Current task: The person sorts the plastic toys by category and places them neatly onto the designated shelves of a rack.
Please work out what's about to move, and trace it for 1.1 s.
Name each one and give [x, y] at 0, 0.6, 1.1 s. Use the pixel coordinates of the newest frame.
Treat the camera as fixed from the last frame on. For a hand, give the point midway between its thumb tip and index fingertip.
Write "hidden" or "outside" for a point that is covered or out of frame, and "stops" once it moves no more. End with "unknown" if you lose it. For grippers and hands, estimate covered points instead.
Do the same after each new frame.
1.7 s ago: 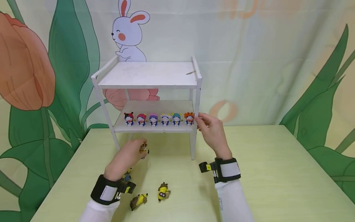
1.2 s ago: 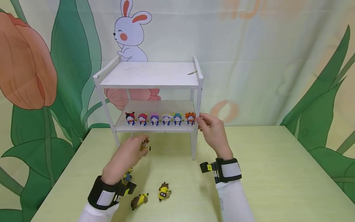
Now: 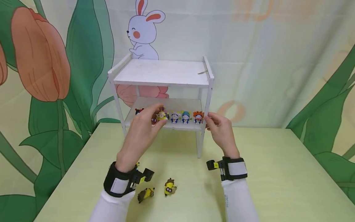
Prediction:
king minion figure with crown: [161, 115] [182, 73] [193, 65]
left hand: [164, 114] [182, 75] [190, 67]

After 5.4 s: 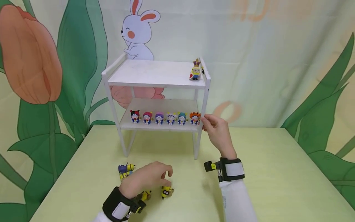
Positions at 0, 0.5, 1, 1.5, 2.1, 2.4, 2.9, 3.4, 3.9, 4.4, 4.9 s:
minion figure with brown coat and yellow hat: [166, 192] [167, 190] [168, 189] [172, 187] [165, 179] [166, 175] [164, 172] [166, 165] [164, 154] [169, 138] [175, 107]
left hand: [168, 174] [164, 182] [165, 182] [166, 179] [163, 171] [163, 168] [164, 166] [166, 159] [166, 148] [171, 134] [175, 105]

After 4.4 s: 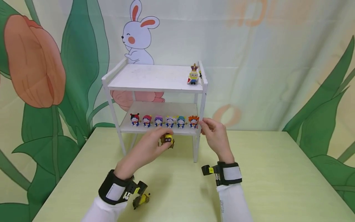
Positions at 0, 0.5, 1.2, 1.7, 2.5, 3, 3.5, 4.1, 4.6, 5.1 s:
minion figure with brown coat and yellow hat: [168, 141] [173, 110] [179, 75] [178, 72] [180, 74] stops
left hand: [170, 136] [174, 108] [180, 77] [178, 75] [180, 77] [180, 72] [169, 71] [146, 87] [131, 121] [128, 150]

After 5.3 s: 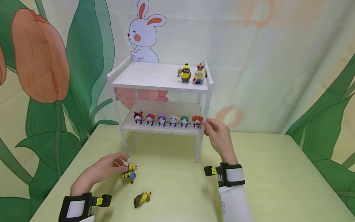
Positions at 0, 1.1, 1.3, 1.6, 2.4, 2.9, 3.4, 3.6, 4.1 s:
minion figure in blue overalls: [129, 177] [130, 176] [130, 176] [130, 175] [133, 166] [134, 161] [135, 157] [136, 154] [137, 143]
left hand: [130, 160] [132, 171] [132, 171] [132, 171] [136, 164] [138, 158] [139, 152] [139, 150] [140, 139]

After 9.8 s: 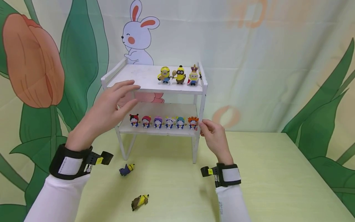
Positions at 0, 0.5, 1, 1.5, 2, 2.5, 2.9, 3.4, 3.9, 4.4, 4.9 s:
minion figure in dark purple cape: [126, 170] [126, 170] [126, 170] [126, 170] [128, 168] [128, 168] [129, 168] [130, 168] [134, 160] [134, 154] [137, 152]
left hand: [139, 98] [132, 128] [129, 148] [132, 160] [132, 163] [133, 163] [134, 162] [135, 163] [139, 153] [140, 147] [143, 146]

